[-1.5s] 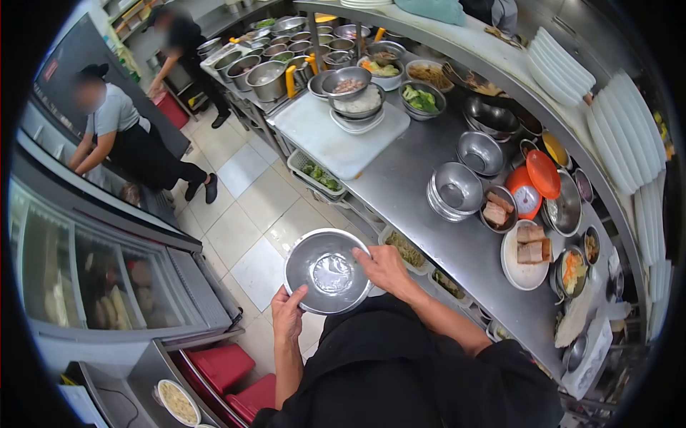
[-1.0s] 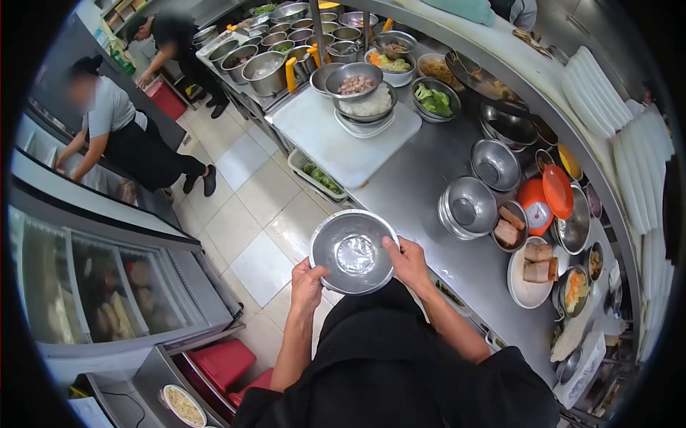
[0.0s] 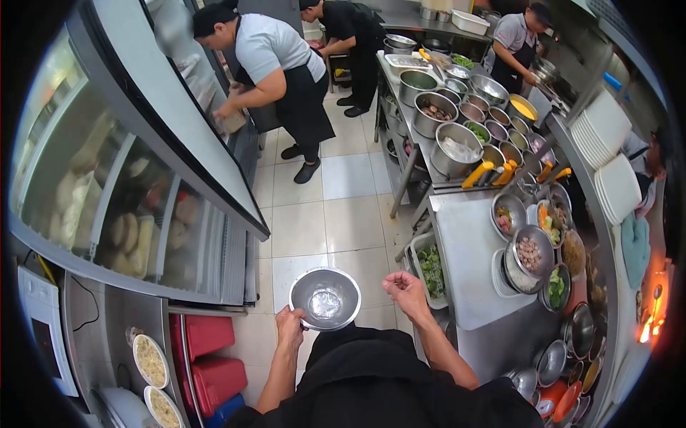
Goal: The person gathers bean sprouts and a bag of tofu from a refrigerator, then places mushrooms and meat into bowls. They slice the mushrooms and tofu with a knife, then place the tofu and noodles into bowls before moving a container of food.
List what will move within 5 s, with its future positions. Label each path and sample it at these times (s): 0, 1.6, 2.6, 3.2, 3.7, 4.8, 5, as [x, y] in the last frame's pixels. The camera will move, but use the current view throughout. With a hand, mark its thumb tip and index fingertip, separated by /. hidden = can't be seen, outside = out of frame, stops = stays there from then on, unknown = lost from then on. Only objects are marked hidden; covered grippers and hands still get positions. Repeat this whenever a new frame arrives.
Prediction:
steel mixing bowl: [325, 299] [264, 289] [125, 216] [72, 189] [66, 186] [65, 159] [69, 155]
glass refrigerator door: [129, 203] [118, 214] [271, 60] stops
left hand: [303, 311]/[302, 303] [62, 235]/[63, 258] [107, 194]/[87, 186] [61, 215]/[63, 217] [56, 206]/[55, 209] [54, 171]/[60, 175] [58, 168]/[64, 173]
right hand: [384, 279]/[388, 279] [271, 268]/[277, 269] [129, 192]/[130, 194] [75, 146]/[74, 139] [80, 158]/[77, 159] [84, 137]/[82, 135] [68, 127]/[68, 133]

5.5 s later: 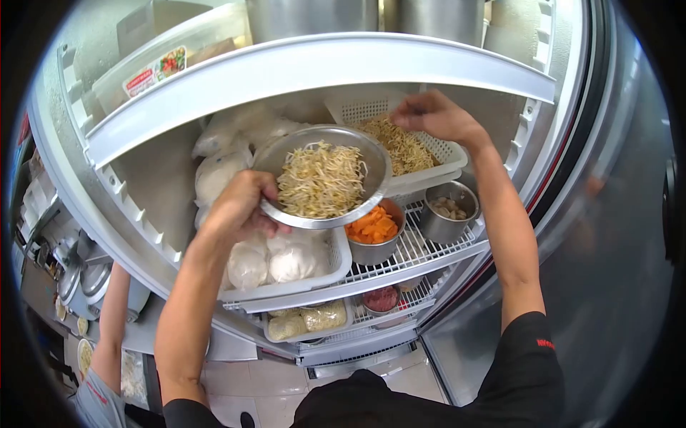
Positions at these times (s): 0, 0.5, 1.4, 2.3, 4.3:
steel mixing bowl: [318, 177] [246, 195] [245, 198] [245, 198] hidden
handful of bean sprouts: [320, 180] [250, 198] [248, 202] [248, 202] hidden
white plastic basket of bean sprouts: [405, 144] [388, 133] [390, 100] [378, 108] hidden
plastic bag of tofu: hidden [394, 174] [391, 156] [395, 156] hidden
left hand: [270, 184]/[278, 194] [201, 206]/[208, 205] [418, 163]/[417, 161] [402, 142]/[403, 141] unknown
right hand: [399, 132]/[390, 117] [403, 124]/[413, 122] [367, 70]/[381, 56] [382, 67]/[393, 59] unknown

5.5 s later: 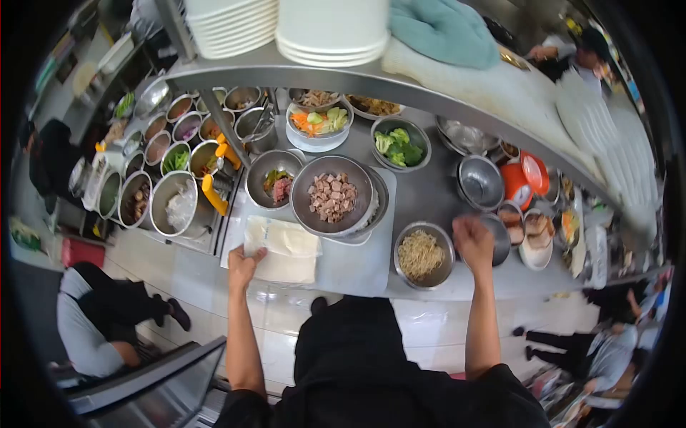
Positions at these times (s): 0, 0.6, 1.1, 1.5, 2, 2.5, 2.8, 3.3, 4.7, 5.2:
white bowl of stir-fried noodles: [374, 105] [377, 94] [406, 98] [442, 105] [476, 166] [518, 237] [533, 286] [544, 354] [559, 417] outside
steel mixing bowl: hidden hidden hidden hidden hidden hidden hidden [394, 99] [563, 349] [568, 351]
stacked bowls of mixed vegetables and meat on a plate: [318, 118] [318, 118] [319, 117] [320, 117] [350, 113] [353, 107] [354, 104] [356, 98] stops
left hand: [264, 248]/[258, 244] [244, 224]/[233, 221] [294, 124]/[290, 125] [306, 125]/[300, 121] [339, 104]/[336, 108] [298, 103]/[299, 100] [295, 85]/[296, 82] [372, 90]/[376, 93] [562, 345]/[561, 341] [565, 348]/[562, 346]
right hand: [453, 220]/[455, 223] [398, 107]/[394, 112] [423, 93]/[416, 90] [476, 116]/[468, 111] [511, 218]/[507, 201] [519, 296]/[518, 292] [522, 333]/[516, 323] [525, 381]/[525, 373] [552, 418]/[550, 417] [545, 420]/[543, 423]

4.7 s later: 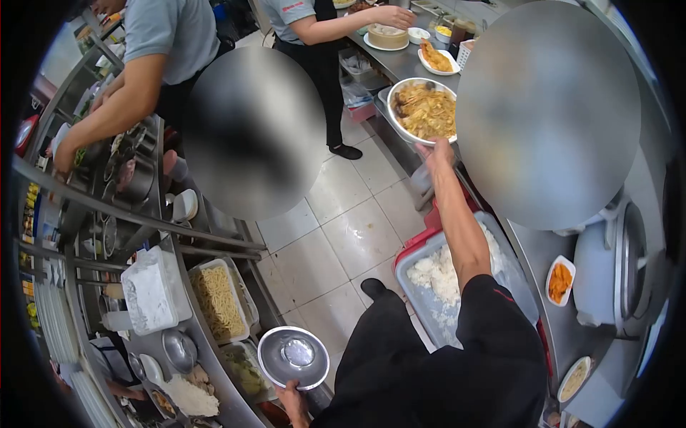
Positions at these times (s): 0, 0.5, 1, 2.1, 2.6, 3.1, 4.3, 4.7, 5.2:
white bowl of stir-fried noodles: [426, 111] [464, 101] hidden hidden hidden hidden hidden hidden hidden
steel mixing bowl: [293, 357] [291, 340] [268, 399] outside outside outside outside stops
left hand: [292, 377]/[288, 369] [290, 365]/[292, 361] [287, 419]/[285, 412] outside outside outside outside outside outside
right hand: [432, 135]/[430, 132] [430, 108]/[436, 103] [384, 183]/[386, 190] outside outside outside outside outside outside

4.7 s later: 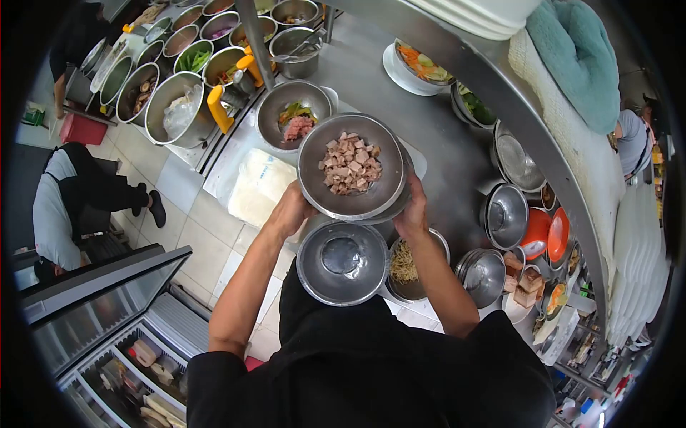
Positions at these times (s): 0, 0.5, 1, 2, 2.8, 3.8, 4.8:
plastic bag of tofu: [263, 189] [263, 189] [263, 189] [263, 189] [278, 194] [225, 170] [264, 156]
stacked bowls of diced meat and white noodles on a plate: [353, 169] [410, 129] [440, 106] [434, 109] stops
steel bowl of minced meat and pickles on a plate: [295, 116] [295, 116] [295, 116] [312, 102] [348, 69] stops
left hand: [315, 172]/[329, 168] [385, 131]/[386, 134] [417, 107]/[415, 118] [285, 105]/[289, 108] [268, 208]/[246, 182] [208, 197]/[221, 183] [241, 201]/[230, 187]
right hand: [415, 166]/[392, 157] [452, 133]/[434, 127] [473, 111]/[457, 105] [333, 131]/[329, 125] [358, 92]/[358, 87] [198, 154]/[205, 170] [364, 236]/[366, 225]

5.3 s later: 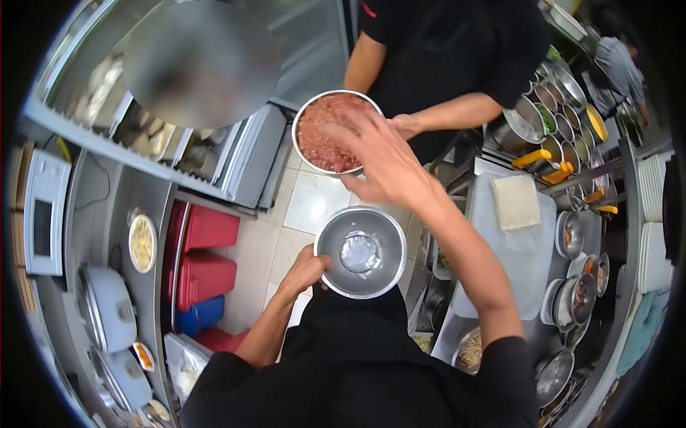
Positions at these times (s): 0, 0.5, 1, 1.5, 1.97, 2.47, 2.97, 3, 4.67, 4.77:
steel mixing bowl: [360, 253] [306, 289] [299, 342] [341, 390] outside outside outside outside hidden hidden
handful of raw sliced meat: hidden [281, 216] [246, 264] outside outside outside outside outside hidden hidden
left hand: [332, 259]/[335, 259] [277, 301]/[283, 299] [270, 345]/[278, 342] [318, 389]/[323, 387] outside outside outside outside/[517, 426] [484, 407]/[488, 402] [497, 414]/[497, 402]
right hand: [354, 174]/[334, 126] [291, 210]/[263, 197] [260, 261]/[249, 255] outside outside outside outside outside outside outside

